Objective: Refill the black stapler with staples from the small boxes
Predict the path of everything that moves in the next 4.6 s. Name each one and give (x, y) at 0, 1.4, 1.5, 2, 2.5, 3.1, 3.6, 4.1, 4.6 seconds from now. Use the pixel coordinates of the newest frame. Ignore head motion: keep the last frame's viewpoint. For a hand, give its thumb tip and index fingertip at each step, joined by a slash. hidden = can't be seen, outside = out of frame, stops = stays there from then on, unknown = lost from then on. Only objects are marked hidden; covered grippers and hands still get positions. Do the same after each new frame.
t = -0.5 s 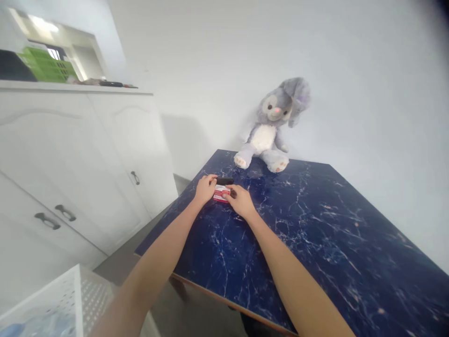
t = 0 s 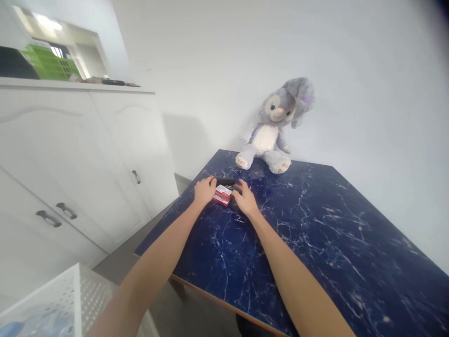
black stapler: (226, 182) (228, 187) (229, 189) (228, 191) (232, 190) (233, 192) (232, 191) (233, 196) (229, 191)
left hand: (214, 179)/(215, 177) (219, 181)/(211, 181) (221, 183)/(215, 180) (220, 183)/(224, 179) (223, 182)/(223, 178) (241, 192)/(229, 183) (239, 190)/(228, 184) (240, 192)/(228, 183) (219, 180)/(220, 181)
right hand: (235, 192)/(238, 180) (230, 198)/(231, 186) (231, 199)/(230, 192) (230, 199)/(231, 186) (233, 197)/(237, 198) (237, 198)/(237, 200) (232, 198)/(237, 200) (242, 207)/(243, 210) (236, 206)/(236, 200)

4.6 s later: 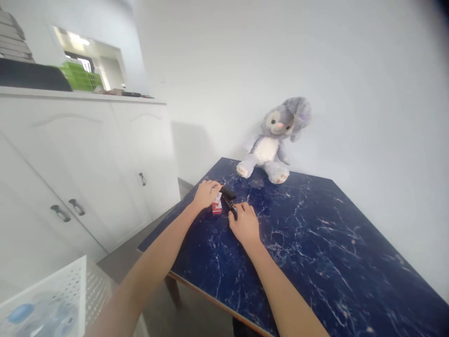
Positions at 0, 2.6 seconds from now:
black stapler: (229, 198) (235, 207)
small red and white staple box: (217, 199) (248, 193)
left hand: (220, 187)/(221, 188) (234, 192)/(234, 189)

